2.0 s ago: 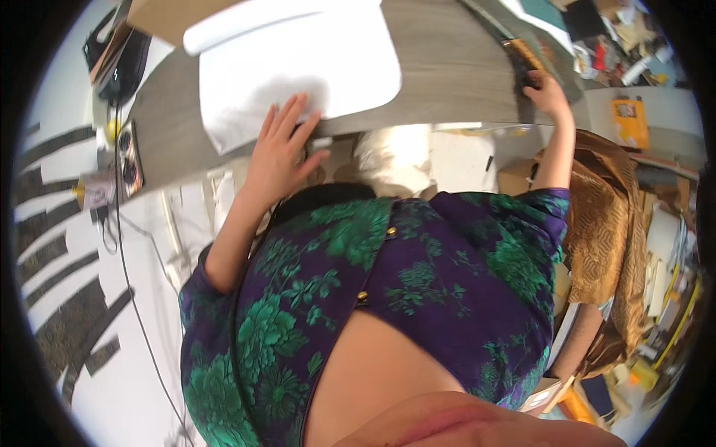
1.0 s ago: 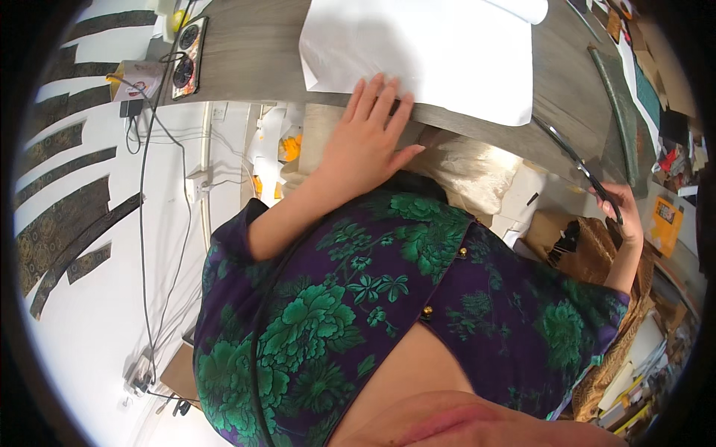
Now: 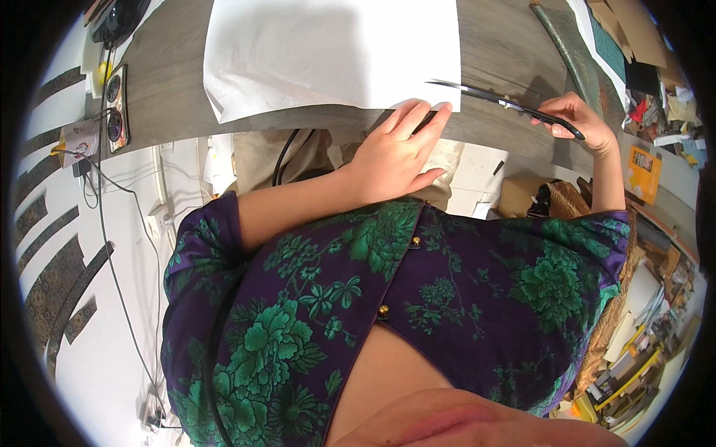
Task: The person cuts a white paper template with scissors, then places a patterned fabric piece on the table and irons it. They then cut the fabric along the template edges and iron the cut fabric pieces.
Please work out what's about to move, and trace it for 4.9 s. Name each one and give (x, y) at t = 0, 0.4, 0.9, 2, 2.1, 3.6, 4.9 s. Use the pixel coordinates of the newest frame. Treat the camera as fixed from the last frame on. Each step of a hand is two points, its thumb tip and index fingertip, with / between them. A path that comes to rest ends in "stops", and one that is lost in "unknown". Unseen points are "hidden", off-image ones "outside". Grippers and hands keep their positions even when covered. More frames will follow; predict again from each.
black tailor's scissors: (510, 105) (509, 98) (496, 94) (451, 78) (446, 77) (411, 69) (373, 71)
partly unrolled white paper roll: (333, 47) (331, 47) (329, 47) (335, 47) (337, 47) (337, 30) (336, 31)
left hand: (436, 171)/(438, 121) (435, 171)/(434, 125) (437, 174)/(433, 125) (447, 183)/(452, 125) (448, 183)/(453, 126) (346, 137)/(329, 99) (345, 144)/(333, 102)
right hand: (550, 136)/(537, 123) (547, 128)/(536, 116) (537, 126)/(527, 112) (500, 107)/(489, 95) (497, 106)/(487, 94) (465, 98)/(455, 84) (428, 94)/(418, 84)

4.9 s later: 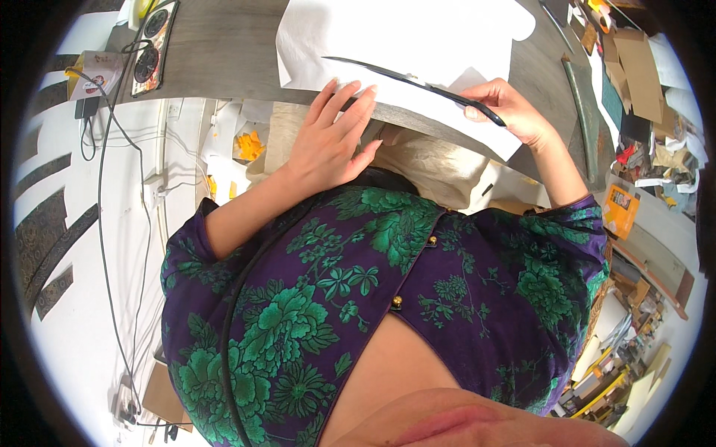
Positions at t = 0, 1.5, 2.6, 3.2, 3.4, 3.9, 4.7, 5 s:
black tailor's scissors: (418, 83) (388, 73) (554, 112) (554, 112) (554, 112) (545, 97) (481, 169) (456, 151)
white paper strip: hidden (391, 97) (314, 46) (357, 64) (387, 57) (369, 80) (375, 94) (374, 105)
left hand: (372, 144)/(372, 101) (368, 149)/(367, 108) (337, 107)/(346, 64) (356, 71)/(338, 72) (367, 76)/(357, 82) (361, 101)/(361, 97) (367, 116)/(373, 96) (368, 119)/(373, 89)
right hand: (460, 114)/(448, 103) (429, 100)/(415, 82) (387, 76)/(413, 24) (389, 50)/(384, 33) (464, 23)/(467, 13) (536, 121)/(550, 112) (500, 213)/(494, 195) (480, 189)/(467, 175)

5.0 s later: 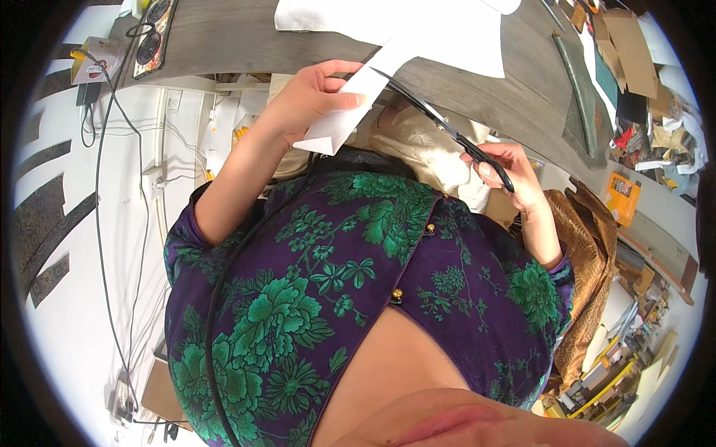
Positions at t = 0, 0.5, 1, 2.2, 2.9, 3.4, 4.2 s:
black tailor's scissors: (451, 131) (440, 123) (435, 123) (544, 97) (549, 104) (546, 109) (546, 109)
white paper strip: (365, 86) (362, 92) (319, 117) hidden hidden hidden hidden
gold patterned fabric piece with dark green back: (582, 94) (582, 94) (582, 94) (582, 94) (582, 94) (563, 90) (599, 113)
left hand: (359, 100)/(364, 71) (362, 105)/(363, 77) (335, 109)/(335, 86) outside unknown
right hand: (478, 169)/(464, 158) (471, 161)/(459, 154) (465, 166)/(455, 149) (527, 125)/(543, 123) (541, 136)/(552, 127) (574, 105)/(586, 110) (661, 140)/(657, 149)

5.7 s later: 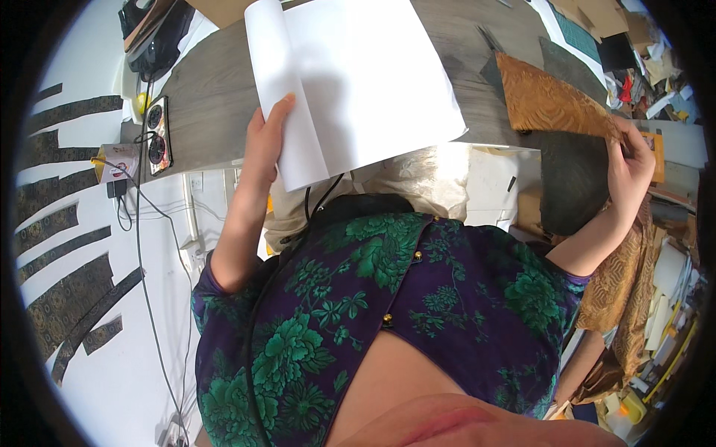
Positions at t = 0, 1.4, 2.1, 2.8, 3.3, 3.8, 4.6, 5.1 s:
partly unrolled white paper roll: (352, 84) (383, 59) (373, 3) stops
gold patterned fabric piece with dark green back: (565, 129) (565, 94) (390, 12) (388, 72) (396, 78) (395, 78) (399, 73) (399, 73)
left hand: (288, 94)/(296, 102) (342, 2)/outside outside (316, 108)/(302, 99) (323, 112)/(303, 96) (327, 113)/(300, 95) (390, 68)/(384, 37) (397, 76)/(383, 41)
right hand: (609, 129)/(609, 116) (603, 81)/(604, 72) outside (489, 104)/(483, 91) (492, 112)/(487, 98) (496, 113)/(487, 98) (399, 62)/(409, 34) (398, 65)/(408, 36)

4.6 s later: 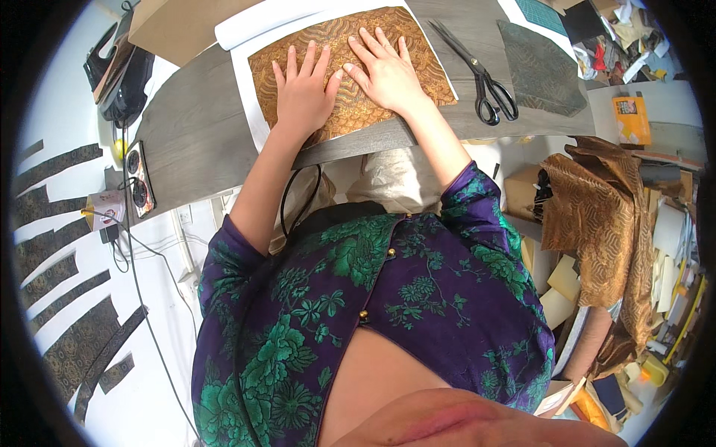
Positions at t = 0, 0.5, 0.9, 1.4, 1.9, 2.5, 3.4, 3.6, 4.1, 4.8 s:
black and copper clothes iron: (104, 71) (104, 71) (104, 71) (116, 53) (112, 128) (355, 46) (367, 87) (366, 89) (343, 99) (325, 104)
left hand: (339, 76)/(328, 47) (347, 83)/(329, 51) (177, 41)/(162, 40) (93, 56)/(85, 69) (129, 44)/(115, 17) (293, 45)/(305, 38) (300, 75)/(308, 57) (298, 80)/(304, 60) (257, 137)/(261, 120) (269, 172)/(280, 159)
right hand: (347, 68)/(353, 39) (346, 71)/(352, 41) (380, 49)/(386, 20) (352, 67)/(351, 36) unknown

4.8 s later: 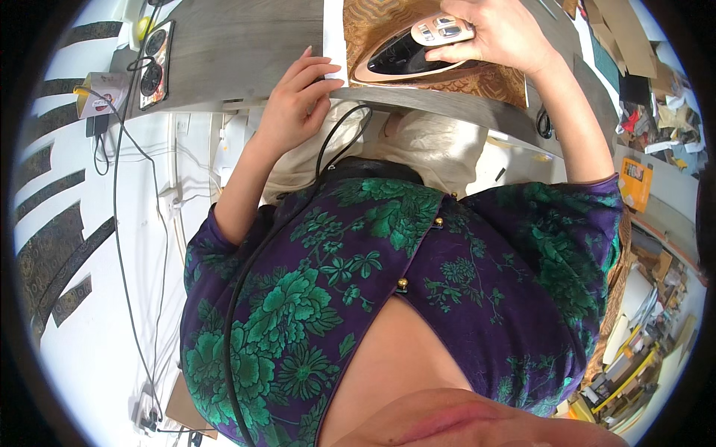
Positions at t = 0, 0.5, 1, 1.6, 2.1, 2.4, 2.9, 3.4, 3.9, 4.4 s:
black and copper clothes iron: (427, 49) (424, 42) (430, 31) (445, 29) (433, 30) (427, 16) (452, 17) (493, 30) (489, 19) (510, 61)
left hand: (320, 93)/(341, 84) (318, 94)/(340, 84) (321, 95)/(342, 84) (373, 106)/(377, 85) (375, 112)/(378, 92) (377, 114)/(379, 96) (386, 91)/(386, 74) (420, 70)/(406, 22) (411, 70)/(397, 17) (400, 51)/(392, 16)
right hand: (434, 56)/(469, 29) (432, 48)/(464, 20) (434, 37)/(466, 16) (439, 1)/(480, 5) (427, 7)/(470, 8) outside outside (486, 5)/(521, 13) (479, 3)/outside (498, 46)/(522, 33)

